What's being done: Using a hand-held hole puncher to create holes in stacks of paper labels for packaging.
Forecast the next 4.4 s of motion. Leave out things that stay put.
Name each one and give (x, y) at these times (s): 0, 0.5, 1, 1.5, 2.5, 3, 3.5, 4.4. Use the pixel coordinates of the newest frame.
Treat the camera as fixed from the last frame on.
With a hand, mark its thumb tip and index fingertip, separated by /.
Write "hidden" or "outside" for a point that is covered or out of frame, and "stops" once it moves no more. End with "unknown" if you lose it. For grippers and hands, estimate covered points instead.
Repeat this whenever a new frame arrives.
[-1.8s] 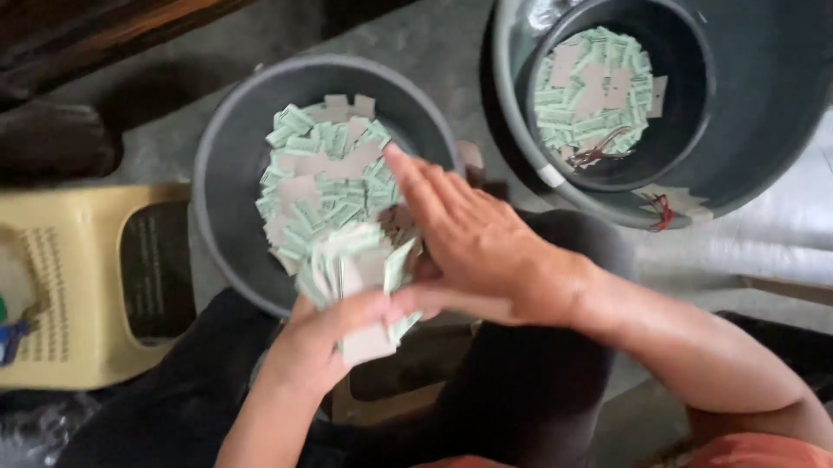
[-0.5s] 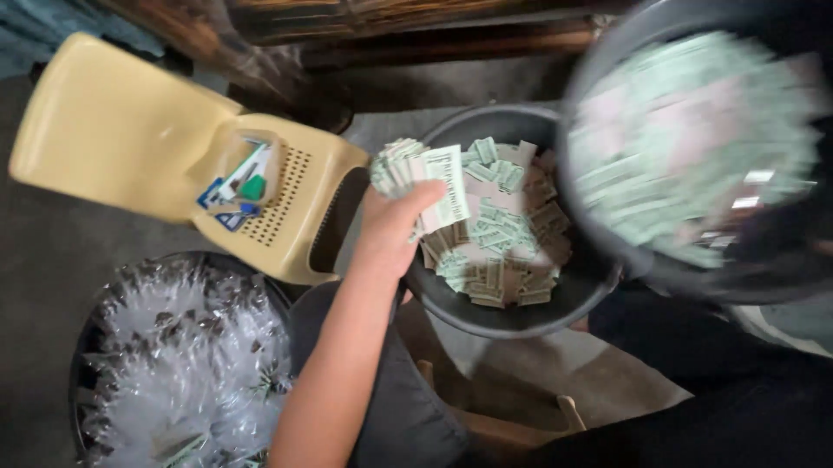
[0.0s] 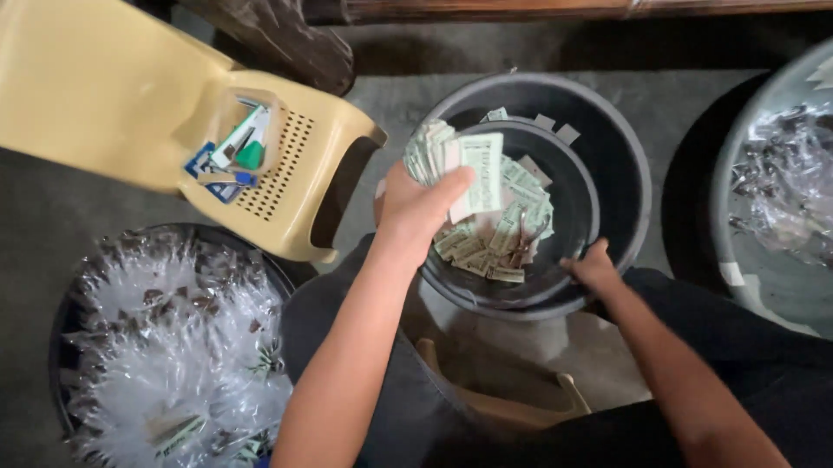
stack of green paper labels: (453, 169) (455, 179) (488, 189) (544, 220) (502, 188) (487, 191) (519, 192) (509, 184)
metal hand-held hole puncher: (525, 239) (520, 224) (580, 193) (613, 197) (556, 226) (617, 177) (587, 193) (585, 187)
left hand: (461, 176)/(425, 156) (470, 179)/(444, 151) (523, 201)/(483, 174) (560, 241)/(522, 208) (520, 204)/(491, 170) (529, 198)/(506, 185) (547, 219)/(513, 189) (536, 201)/(509, 173)
right hand: (561, 255)/(601, 231) (523, 237)/(523, 225) (558, 215)/(558, 220) (565, 221)/(573, 223) (532, 243)/(546, 248) (576, 212)/(595, 201) (543, 226)/(576, 192) (546, 207)/(552, 215)

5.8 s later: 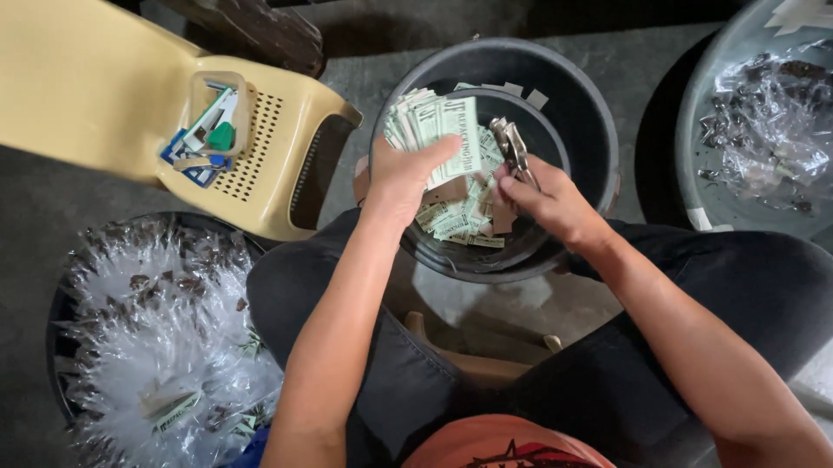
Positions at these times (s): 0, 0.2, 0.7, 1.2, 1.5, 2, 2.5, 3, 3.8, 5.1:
stack of green paper labels: (432, 133) (438, 132) (437, 132) (441, 135) (458, 146) (436, 131) (428, 132) (453, 144) (441, 135) (449, 132)
metal hand-held hole puncher: (513, 153) (507, 162) (509, 168) (505, 170) (534, 135) (516, 157) (525, 144) (523, 141) (510, 164) (513, 164)
left hand: (473, 146)/(429, 112) (480, 149)/(432, 114) (476, 148)/(430, 117) (477, 147)/(420, 121) (497, 155)/(479, 141) (467, 144)/(440, 116) (470, 138)/(440, 121) (488, 156)/(460, 132) (474, 147)/(424, 109) (478, 150)/(439, 108)
right hand: (493, 180)/(492, 182) (489, 185)/(497, 191) (486, 192)/(500, 195) (488, 190)/(506, 199) (492, 178)/(521, 158) (491, 179)/(507, 183) (507, 171)/(522, 174) (491, 166)/(507, 164) (493, 192)/(509, 189) (496, 183)/(518, 197)

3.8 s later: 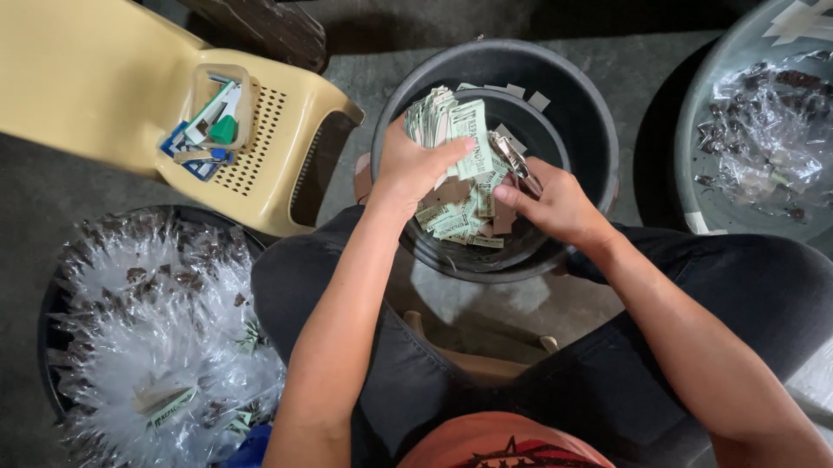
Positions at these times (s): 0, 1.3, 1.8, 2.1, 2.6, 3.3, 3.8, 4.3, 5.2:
stack of green paper labels: (448, 133) (455, 129) (449, 129) (442, 132) (472, 146) (451, 129) (449, 137) (472, 141) (467, 136)
metal hand-held hole puncher: (514, 164) (517, 164) (530, 152) (505, 170) (541, 134) (513, 167) (567, 126) (539, 141) (553, 128)
left hand: (480, 145)/(431, 107) (484, 149)/(446, 106) (473, 145)/(437, 114) (475, 132)/(437, 114) (510, 158)/(491, 145) (481, 145)/(448, 116) (491, 145)/(461, 132) (495, 160)/(472, 141) (494, 151)/(468, 126)
right hand: (497, 191)/(512, 189) (499, 182)/(521, 197) (500, 177)/(520, 190) (492, 189)/(503, 200) (496, 171)/(511, 169) (490, 182)/(507, 196) (523, 161)/(539, 152) (492, 180)/(520, 151) (505, 175)/(518, 159)

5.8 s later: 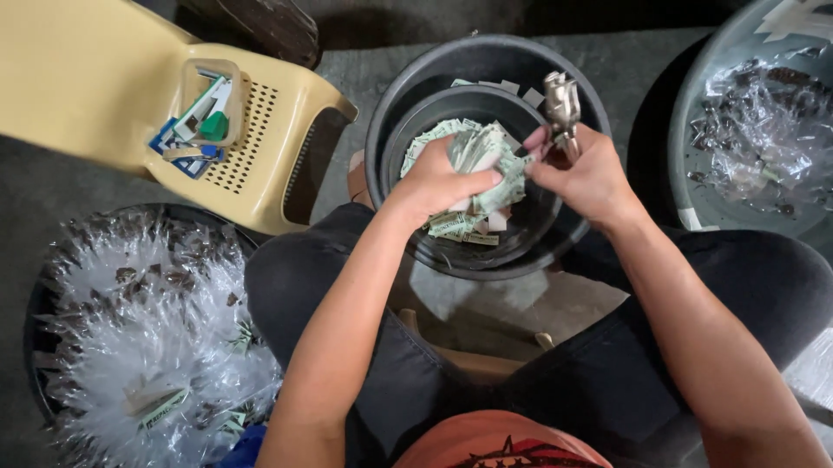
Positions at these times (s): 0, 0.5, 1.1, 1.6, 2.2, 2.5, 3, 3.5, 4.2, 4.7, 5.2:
stack of green paper labels: (484, 162) (468, 134) (449, 123) (476, 133) (472, 136) (475, 137) (459, 126) (451, 122) (459, 134) (495, 180) (489, 142)
metal hand-held hole puncher: (561, 114) (558, 117) (515, 161) (519, 149) (546, 132) (554, 126) (557, 124) (508, 162) (533, 137) (543, 125) (562, 119)
left hand: (504, 178)/(488, 160) (491, 150)/(466, 132) (483, 135)/(446, 113) (498, 158)/(483, 140) (514, 157)/(478, 133) (519, 166)/(480, 137) (504, 146)/(476, 119) (485, 135)/(454, 111) (490, 153)/(476, 138) (527, 220)/(518, 191) (544, 185)/(530, 131)
right hand: (524, 170)/(529, 147) (524, 149)/(528, 145) (495, 184)/(517, 194) (483, 183)/(508, 159) (489, 180)/(515, 149) (487, 186)/(512, 151) (511, 162)/(518, 154) (489, 187)/(503, 190) (531, 162)/(538, 148) (497, 190)/(518, 130) (512, 154)/(517, 141)

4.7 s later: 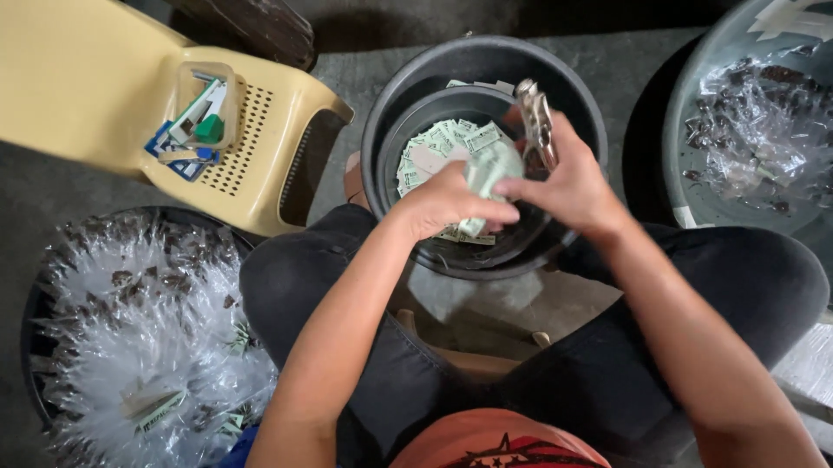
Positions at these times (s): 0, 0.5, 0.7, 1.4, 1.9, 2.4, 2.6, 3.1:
stack of green paper labels: (488, 179) (481, 141) (455, 130) (433, 122) (439, 128) (469, 152) (444, 132) (446, 131)
metal hand-held hole puncher: (535, 124) (553, 117) (553, 118) (507, 157) (512, 157) (546, 118) (540, 120) (519, 143)
left hand: (520, 219)/(511, 190) (535, 184)/(522, 130) (509, 144)/(495, 131) (478, 151)/(437, 123) (489, 132)/(423, 124) (500, 183)/(481, 155) (491, 161)/(457, 138) (484, 146)/(458, 132)
right hand: (489, 189)/(510, 129) (504, 153)/(509, 140) (488, 166)/(519, 139) (486, 180)/(493, 187) (490, 181)/(509, 187) (504, 153)/(522, 128) (492, 166)/(507, 149) (489, 173)/(492, 174)

